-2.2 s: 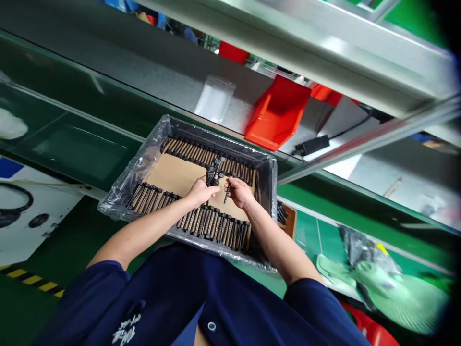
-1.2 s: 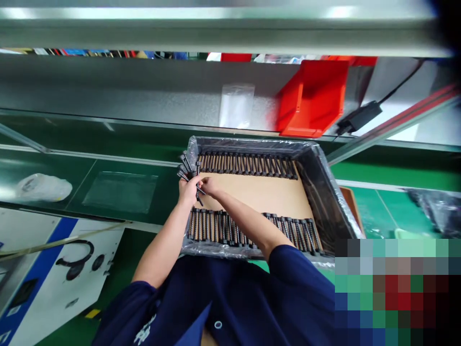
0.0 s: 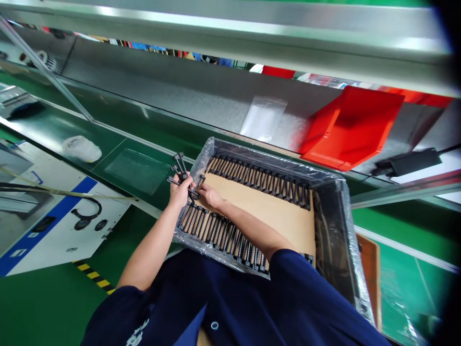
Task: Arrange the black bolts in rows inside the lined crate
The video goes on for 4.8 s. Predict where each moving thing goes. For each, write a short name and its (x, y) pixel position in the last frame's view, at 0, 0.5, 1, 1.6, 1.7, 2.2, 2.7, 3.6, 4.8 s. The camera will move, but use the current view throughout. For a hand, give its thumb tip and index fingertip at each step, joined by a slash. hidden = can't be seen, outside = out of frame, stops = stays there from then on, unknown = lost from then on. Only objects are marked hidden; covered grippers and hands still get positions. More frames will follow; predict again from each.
bunch of black bolts: (181, 176) (196, 182) (190, 179) (197, 182) (199, 185) (186, 183) (193, 185) (200, 194) (188, 182)
black bolt: hidden hidden hidden (203, 176) (205, 179) (210, 191) hidden hidden hidden
left hand: (193, 176)/(188, 174) (209, 188)/(207, 186) (202, 182)/(199, 182) (208, 189)/(207, 184) (211, 192)/(209, 188) (198, 181)/(195, 178) (205, 186)/(203, 183) (214, 198)/(213, 194) (198, 179)/(197, 175)
right hand: (199, 194)/(195, 195) (209, 177)/(205, 180) (202, 189)/(206, 190) (207, 175)/(204, 180) (208, 175)/(206, 179) (209, 194)/(208, 197) (207, 185)/(205, 187) (210, 196)/(207, 191) (212, 180)/(211, 180)

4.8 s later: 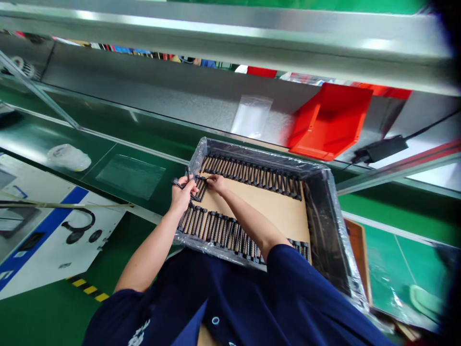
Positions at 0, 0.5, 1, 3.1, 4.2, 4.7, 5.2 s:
bunch of black bolts: (184, 184) (197, 188) (191, 183) hidden hidden hidden hidden
black bolt: hidden hidden hidden (208, 202) (214, 190) stops
left hand: (194, 180)/(193, 176) (213, 196)/(209, 196) (202, 183)/(198, 180) (209, 191)/(208, 187) unknown
right hand: (207, 180)/(207, 179) (205, 187)/(204, 191) (205, 195)/(204, 196) (205, 196)/(207, 199) (231, 197)/(224, 193) (396, 262)/(400, 247) (347, 261)/(355, 254)

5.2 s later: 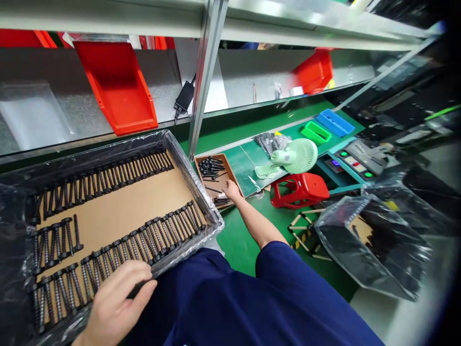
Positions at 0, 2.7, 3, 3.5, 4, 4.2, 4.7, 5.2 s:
large bunch of black bolts: (212, 169) (223, 162) (230, 156) (182, 191) (119, 231) (124, 220) (107, 216) (3, 263)
left hand: (146, 286)/(151, 285) (176, 246)/(177, 244) (176, 246)/(175, 244) (187, 233)/(164, 211) (151, 242)/(137, 215) (159, 237)/(139, 213) (140, 225)/(132, 212) (71, 253)/(74, 238)
right hand: (223, 189)/(225, 181) (219, 172)/(220, 168) (224, 165)/(226, 163) (181, 206)/(180, 198) (128, 242)/(129, 228) (128, 235)/(125, 222) (113, 234)/(110, 214) (55, 252)/(65, 248)

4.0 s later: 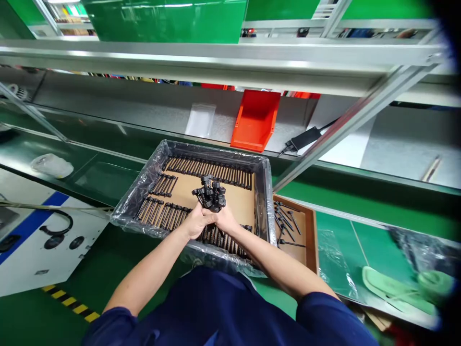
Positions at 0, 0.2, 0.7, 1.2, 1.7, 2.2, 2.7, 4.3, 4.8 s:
large bunch of black bolts: (211, 195) (215, 192) (208, 184) (171, 175) (151, 158) (153, 159) (157, 164) (150, 162) (155, 164)
black bolt: hidden hidden hidden hidden (188, 190) (183, 187) (175, 184) (167, 184) (167, 184)
left hand: (220, 218)/(217, 197) (223, 221)/(219, 197) (216, 204)/(215, 193) (178, 190)/(182, 184) (163, 169)/(163, 165) (164, 172)/(165, 168) (169, 175)/(168, 172) (163, 171)/(164, 168) (166, 174)/(166, 173)
right hand: (204, 208)/(206, 201) (207, 203)/(207, 196) (200, 196)/(203, 185) (173, 184)/(175, 186) (182, 185)/(185, 187) (181, 183)/(183, 182) (178, 173)/(179, 176) (180, 184)/(179, 183) (186, 171)/(190, 176)

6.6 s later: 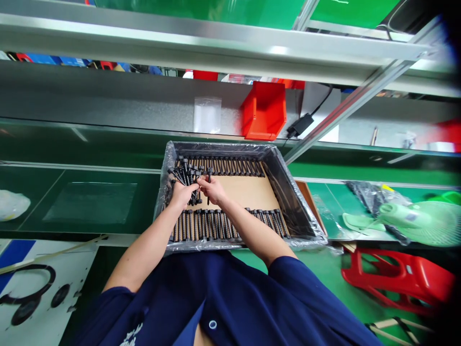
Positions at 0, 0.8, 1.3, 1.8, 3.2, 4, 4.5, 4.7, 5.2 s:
black bolt: (209, 186) (200, 190) hidden hidden hidden hidden hidden hidden hidden
right hand: (198, 179)/(202, 182) (201, 188)/(205, 189) (199, 178)/(203, 182) (212, 187)/(212, 188) (207, 190)/(210, 190) (199, 180)/(202, 183) (209, 187)/(213, 187) (206, 188)/(209, 188) (206, 172)/(207, 173)

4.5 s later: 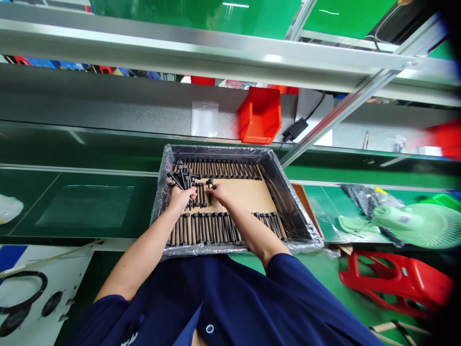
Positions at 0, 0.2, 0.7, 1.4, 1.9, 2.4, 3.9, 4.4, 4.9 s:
black bolt: hidden hidden (211, 183) (224, 185) (209, 192) hidden hidden hidden hidden
right hand: (206, 190)/(210, 190) (204, 191)/(207, 191) (204, 175)/(205, 177) (225, 180)/(227, 176) (216, 191)/(210, 189) unknown

